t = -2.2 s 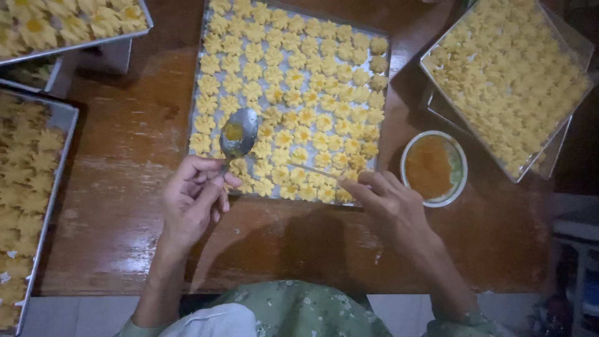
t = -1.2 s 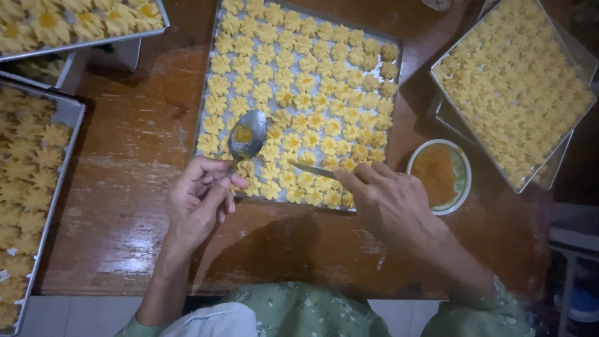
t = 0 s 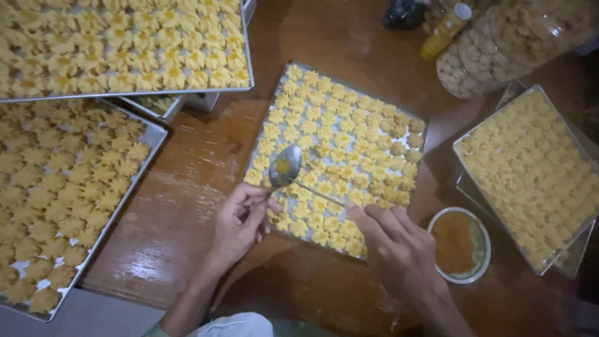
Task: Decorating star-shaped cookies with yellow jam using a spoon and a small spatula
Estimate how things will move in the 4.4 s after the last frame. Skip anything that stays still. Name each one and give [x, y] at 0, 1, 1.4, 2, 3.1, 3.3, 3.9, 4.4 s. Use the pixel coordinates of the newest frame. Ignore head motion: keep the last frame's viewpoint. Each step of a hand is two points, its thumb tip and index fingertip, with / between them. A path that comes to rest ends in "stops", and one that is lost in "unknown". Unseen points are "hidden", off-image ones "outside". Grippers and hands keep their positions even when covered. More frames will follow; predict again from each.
metal spoon: [275, 184] [281, 186] [282, 187] [283, 190] [252, 183] stops
small knife-like metal spatula: [341, 204] [344, 196] [345, 195] [349, 194] [342, 202] [335, 207] [326, 207] [318, 196]
left hand: [265, 202]/[266, 197] [267, 203]/[270, 203] [268, 205]/[271, 200] [269, 206]/[272, 203] [243, 204]/[244, 199] stops
right hand: [375, 216]/[351, 206] [375, 208]/[353, 198] [377, 214]/[355, 196] [388, 212]/[358, 194] [373, 211]/[348, 203] [356, 227]/[341, 214] [347, 225]/[334, 213] [343, 209]/[334, 209]

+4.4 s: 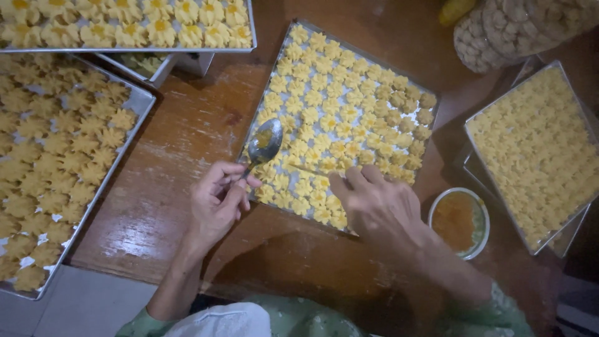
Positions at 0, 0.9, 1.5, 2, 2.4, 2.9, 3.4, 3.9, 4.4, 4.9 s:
metal spoon: [255, 161] [257, 162] [258, 161] [267, 168] [269, 167] [270, 168] [271, 168] stops
small knife-like metal spatula: [326, 174] [328, 170] [347, 170] [348, 181] [346, 177] [345, 176] [344, 176] [350, 177] [349, 182] [354, 180]
left hand: [241, 182]/[245, 171] [242, 181]/[247, 171] [242, 183]/[246, 171] [256, 185]/[257, 181] [255, 184]/[257, 180] [254, 184]/[259, 180] [254, 186]/[262, 179] [254, 186]/[261, 181] stops
right hand: [352, 189]/[342, 188] [355, 183]/[348, 185] [383, 191]/[355, 173] [381, 190]/[359, 182] [385, 187]/[358, 179] [373, 183]/[355, 179] [384, 195]/[353, 179] [389, 189]/[360, 181] [370, 195]/[356, 185] [380, 188]/[364, 181]

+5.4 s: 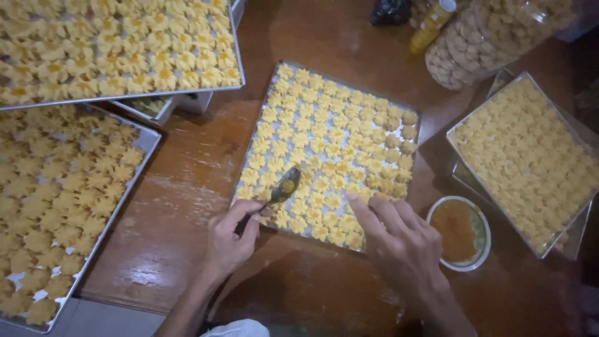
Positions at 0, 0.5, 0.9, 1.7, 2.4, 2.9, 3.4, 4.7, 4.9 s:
metal spoon: [274, 198] [271, 215] [263, 210] [261, 208] [260, 206] [261, 209] [261, 208] [268, 194] [269, 193]
small knife-like metal spatula: [344, 194] [352, 213] [341, 214] [336, 209] [335, 208] [341, 209] [342, 205] stops
left hand: [254, 214]/[262, 206] [248, 227]/[255, 218] [246, 226]/[252, 216] [245, 225]/[251, 213] [244, 225]/[248, 212] [244, 225]/[251, 215] [244, 225]/[252, 213] [251, 212]/[256, 204] [254, 212]/[258, 203]
right hand: [376, 205]/[353, 195] [377, 230]/[361, 219] [365, 239]/[352, 221] [363, 227]/[350, 219] [361, 224]/[341, 212] [368, 221]/[353, 215] [371, 221]/[351, 208] [373, 212]/[352, 204] [365, 211]/[349, 205]

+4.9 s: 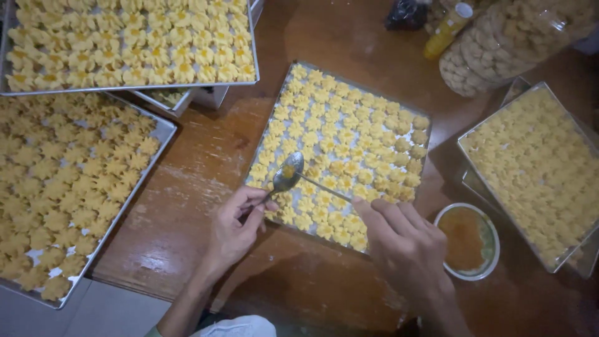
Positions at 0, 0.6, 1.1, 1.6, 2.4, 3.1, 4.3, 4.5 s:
metal spoon: [278, 188] [281, 189] [280, 190] [281, 193] [269, 199] stops
small knife-like metal spatula: [347, 199] [344, 196] [346, 196] [346, 194] [365, 212] [345, 223] [346, 220] [349, 220]
left hand: [263, 205]/[267, 197] [263, 205]/[271, 198] [262, 206]/[269, 199] [263, 208]/[272, 198] [255, 215]/[258, 204] stops
right hand: [373, 208]/[357, 202] [370, 204]/[352, 199] [365, 202]/[353, 196] [364, 199]/[354, 196] [389, 235]/[377, 223] [368, 245]/[352, 227] [373, 240]/[355, 226] [374, 240]/[359, 227]

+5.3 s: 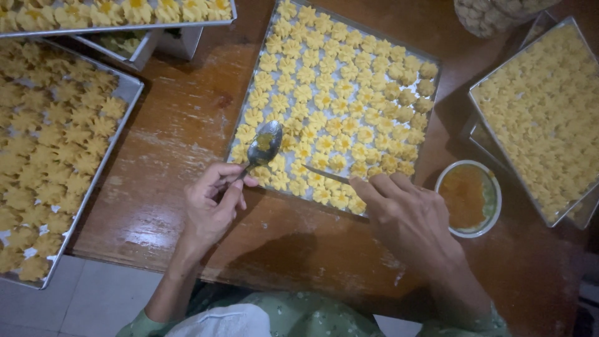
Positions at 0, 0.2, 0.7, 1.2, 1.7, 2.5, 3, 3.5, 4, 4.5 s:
metal spoon: [254, 163] [254, 163] [256, 161] [269, 145] [274, 151] [286, 155] [285, 157] [285, 159] [286, 161] [286, 164]
small knife-like metal spatula: [345, 181] [350, 177] [365, 164] [374, 151] [359, 162] [365, 171] [370, 167] stops
left hand: [238, 182]/[242, 170] [238, 183]/[243, 170] [241, 179]/[248, 175] [255, 164]/[259, 159] [259, 170]/[267, 165] [270, 171]/[277, 164] [269, 174]/[276, 165] [267, 176]/[276, 168] [269, 177]/[276, 169] [266, 181]/[272, 174]
right hand: [376, 200]/[357, 183] [376, 202]/[359, 183] [396, 170]/[373, 162] [402, 151]/[383, 146] [382, 170]/[364, 159] [393, 184]/[375, 175] [397, 181]/[381, 172] [392, 182]/[379, 174] [397, 183]/[380, 174] [394, 178]/[379, 171]

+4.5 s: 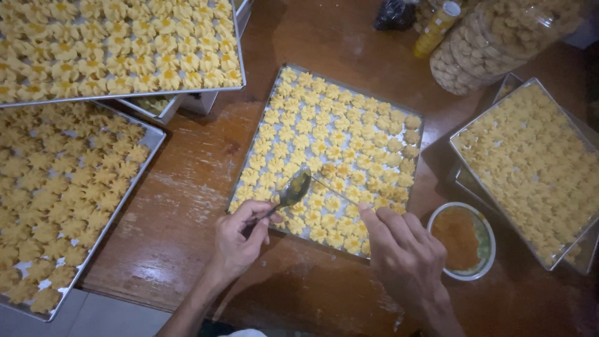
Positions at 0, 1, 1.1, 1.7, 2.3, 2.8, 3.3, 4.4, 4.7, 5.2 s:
metal spoon: [284, 202] [279, 209] [279, 209] [281, 207] [270, 201] stops
small knife-like metal spatula: [355, 204] [353, 207] [351, 207] [352, 214] [346, 227] [339, 215] [342, 210] [339, 206] [339, 208] [332, 208]
left hand: [265, 218]/[271, 212] [262, 226]/[268, 216] [262, 225]/[269, 216] [269, 224]/[273, 217] [262, 220]/[266, 212] [257, 221]/[261, 213] stops
right hand: [375, 214]/[362, 208] [373, 217]/[361, 210] [375, 220]/[357, 211] [365, 224]/[359, 205] [355, 235]/[349, 217] [367, 225]/[348, 218] [366, 215]/[348, 214] [364, 214]/[348, 211] [360, 214]/[347, 215] [361, 218]/[341, 213]

